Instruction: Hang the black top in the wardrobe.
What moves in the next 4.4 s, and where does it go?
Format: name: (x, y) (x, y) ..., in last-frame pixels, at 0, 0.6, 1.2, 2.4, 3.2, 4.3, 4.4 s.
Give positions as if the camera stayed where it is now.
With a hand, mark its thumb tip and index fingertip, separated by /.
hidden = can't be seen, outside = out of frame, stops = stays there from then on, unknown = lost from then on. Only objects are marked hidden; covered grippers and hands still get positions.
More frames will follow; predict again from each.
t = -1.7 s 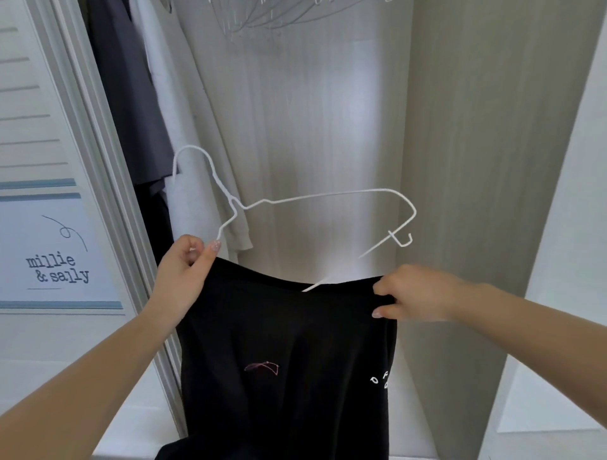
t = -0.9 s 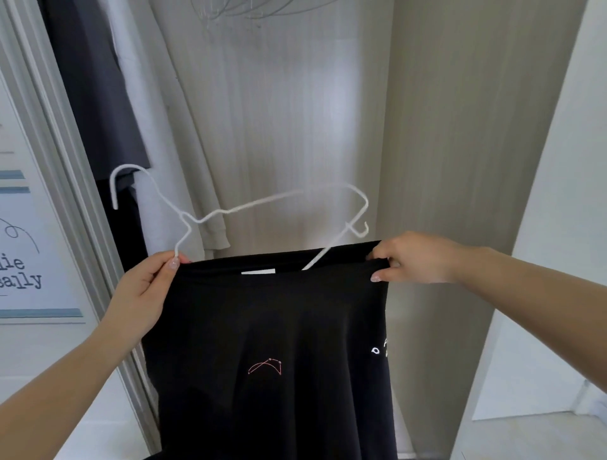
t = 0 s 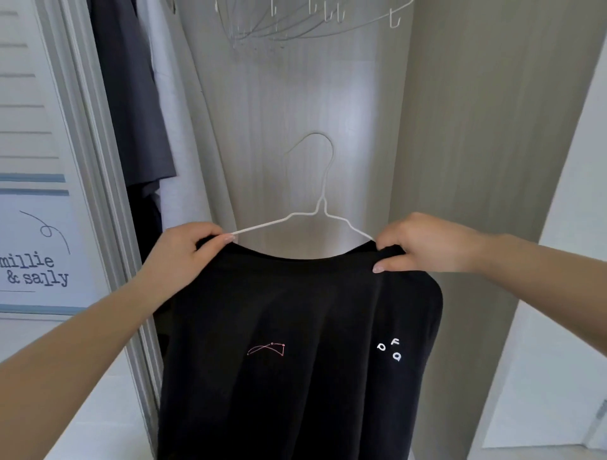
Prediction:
black top with printed lettering: (296, 356) (325, 332) (280, 253) (186, 73) (200, 92) hidden hidden
white wire hanger: (318, 228) (318, 199) (255, 112) outside outside hidden hidden
left hand: (231, 235)/(238, 241) (236, 196)/(245, 199) (235, 129)/(235, 120) outside (175, 21)/outside unknown
right hand: (372, 267)/(380, 262) (377, 239)/(370, 247) (260, 160)/(244, 148) outside outside unknown

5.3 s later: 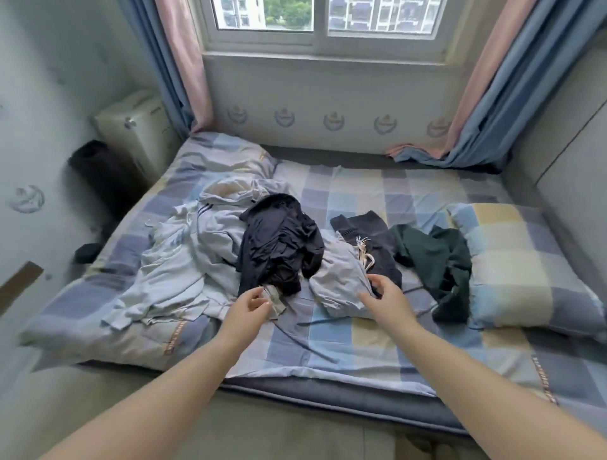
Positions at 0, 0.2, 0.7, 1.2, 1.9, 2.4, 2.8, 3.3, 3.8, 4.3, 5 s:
plain black short-sleeved top: (261, 270) (261, 270) (261, 270) (261, 270) (265, 263) (265, 252) (262, 266) (271, 252) (299, 344) outside hidden
left hand: (268, 301)/(263, 286) (241, 309)/(239, 300) (228, 271)/(229, 268) (257, 240)/(259, 239) (265, 242)/(266, 240) (267, 234)/(276, 229) (260, 256)/(269, 247) (247, 241)/(249, 223) (259, 287)/(273, 286) outside unknown
right hand: (356, 290)/(365, 275) (331, 288)/(338, 275) (280, 265)/(288, 258) (288, 238)/(296, 234) (290, 237)/(291, 237) (269, 238)/(271, 238) (274, 232)/(281, 239) (280, 236)/(260, 221) (357, 357)/(324, 309) unknown

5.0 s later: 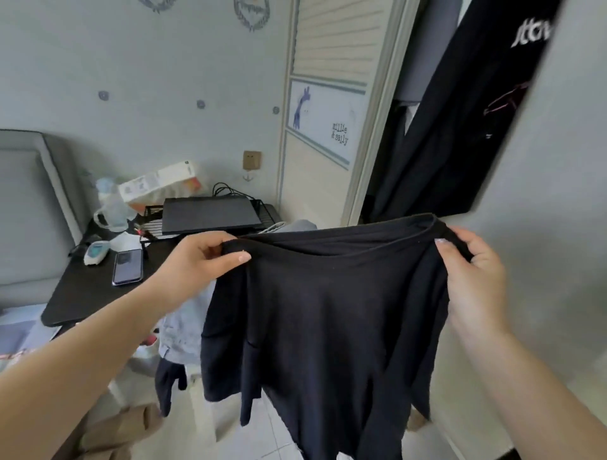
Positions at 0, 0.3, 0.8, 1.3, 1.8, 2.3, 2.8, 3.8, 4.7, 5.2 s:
plain black short-sleeved top: (332, 337) (371, 253) (435, 186) (487, 131) (513, 98) (531, 90) (476, 133) (369, 204) (383, 197) (384, 218)
white wire hanger: hidden outside outside outside outside outside outside (369, 44) (387, 73) (383, 105)
left hand: (249, 258)/(249, 261) (310, 156)/(319, 157) (395, 74)/(408, 77) outside outside outside outside (399, 120)/(403, 123) (428, 86)/(432, 88) (400, 120)/(401, 117)
right hand: (439, 238)/(436, 225) (480, 176)/(481, 163) (549, 119)/(548, 111) outside outside outside outside outside/(592, 105) (428, 188)/(415, 182) (448, 232)/(466, 239)

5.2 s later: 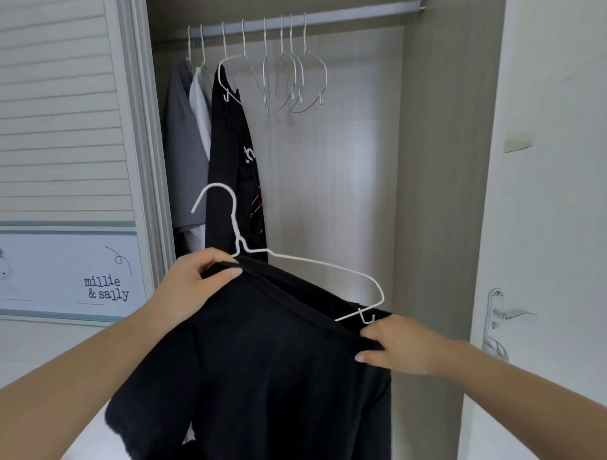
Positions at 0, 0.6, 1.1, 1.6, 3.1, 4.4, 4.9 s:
plain black short-sleeved top: (270, 379) (299, 385) (295, 383) (303, 378) (276, 292) (222, 169) (230, 148)
white wire hanger: (261, 280) (303, 289) (305, 277) (299, 261) (255, 192) (231, 103) (235, 72)
left hand: (240, 269)/(244, 267) (291, 289)/(295, 284) (240, 283)/(253, 275) (231, 265)/(242, 259) (217, 183)/(254, 191) (227, 66)/(224, 57) (228, 64)/(234, 70)
right hand: (354, 356)/(371, 353) (341, 308)/(354, 312) (370, 311)/(388, 309) (363, 276)/(361, 284) (227, 229)/(228, 197) (205, 123)/(204, 103) (212, 77)/(210, 71)

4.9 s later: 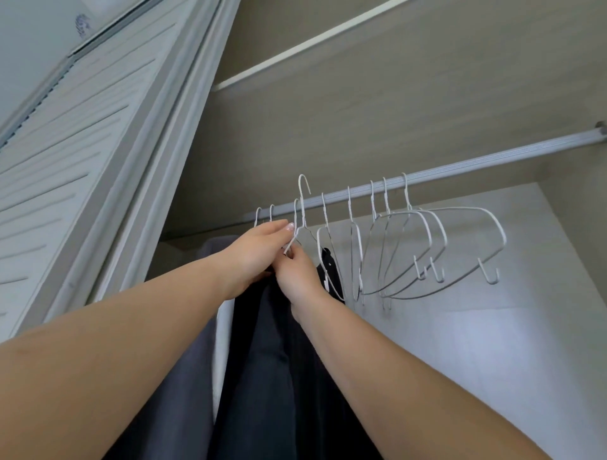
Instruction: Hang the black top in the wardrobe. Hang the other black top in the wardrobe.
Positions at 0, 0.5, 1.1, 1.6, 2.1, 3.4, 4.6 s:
plain black short-sleeved top: (280, 379) (278, 345) (232, 416) hidden hidden hidden hidden
white wire hanger: (303, 239) (311, 238) (306, 247) (305, 211) hidden hidden hidden
left hand: (293, 229)/(303, 237) (300, 267)/(310, 250) (239, 289)/(232, 255) unknown
right hand: (267, 250)/(265, 242) (290, 242)/(288, 243) (247, 261)/(269, 237) unknown

